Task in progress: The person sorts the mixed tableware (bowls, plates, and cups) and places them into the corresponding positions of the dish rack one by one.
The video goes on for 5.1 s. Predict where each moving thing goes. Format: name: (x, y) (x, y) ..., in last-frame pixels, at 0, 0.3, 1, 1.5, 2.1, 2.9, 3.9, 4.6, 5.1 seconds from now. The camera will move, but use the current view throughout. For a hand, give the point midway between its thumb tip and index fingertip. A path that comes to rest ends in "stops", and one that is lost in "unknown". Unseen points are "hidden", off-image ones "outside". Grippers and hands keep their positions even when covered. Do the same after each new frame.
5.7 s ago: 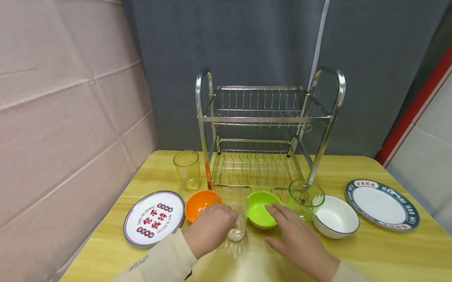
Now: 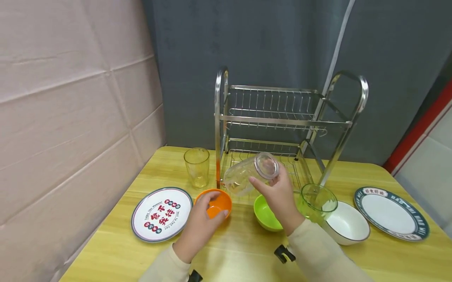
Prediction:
clear colorless tumbler: (251, 174) (250, 171) (248, 166) (246, 164) (245, 163) (242, 163) (239, 163) stops
left hand: (224, 203) (220, 199) (215, 167) (216, 151) (220, 141) (222, 136) (223, 140) stops
right hand: (260, 169) (257, 166) (253, 160) (251, 156) (248, 155) (244, 157) (241, 157) unknown

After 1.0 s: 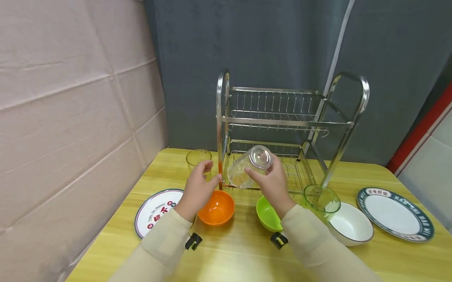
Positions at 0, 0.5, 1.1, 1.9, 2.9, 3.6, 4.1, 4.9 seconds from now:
clear colorless tumbler: (250, 167) (248, 165) (247, 164) (244, 165) (241, 164) (241, 162) stops
left hand: (217, 169) (218, 152) (222, 142) (224, 138) (225, 141) stops
right hand: (255, 161) (253, 157) (250, 156) (246, 158) (243, 158) unknown

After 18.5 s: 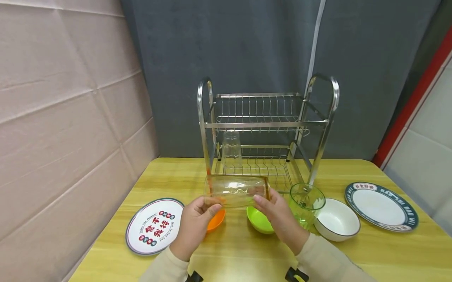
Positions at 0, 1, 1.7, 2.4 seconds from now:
yellow-tinted tumbler: (237, 191) (241, 191) (244, 190) (248, 189)
left hand: (221, 206) (230, 214) (232, 216) (224, 211)
right hand: (254, 192) (255, 187) (259, 184) (263, 182)

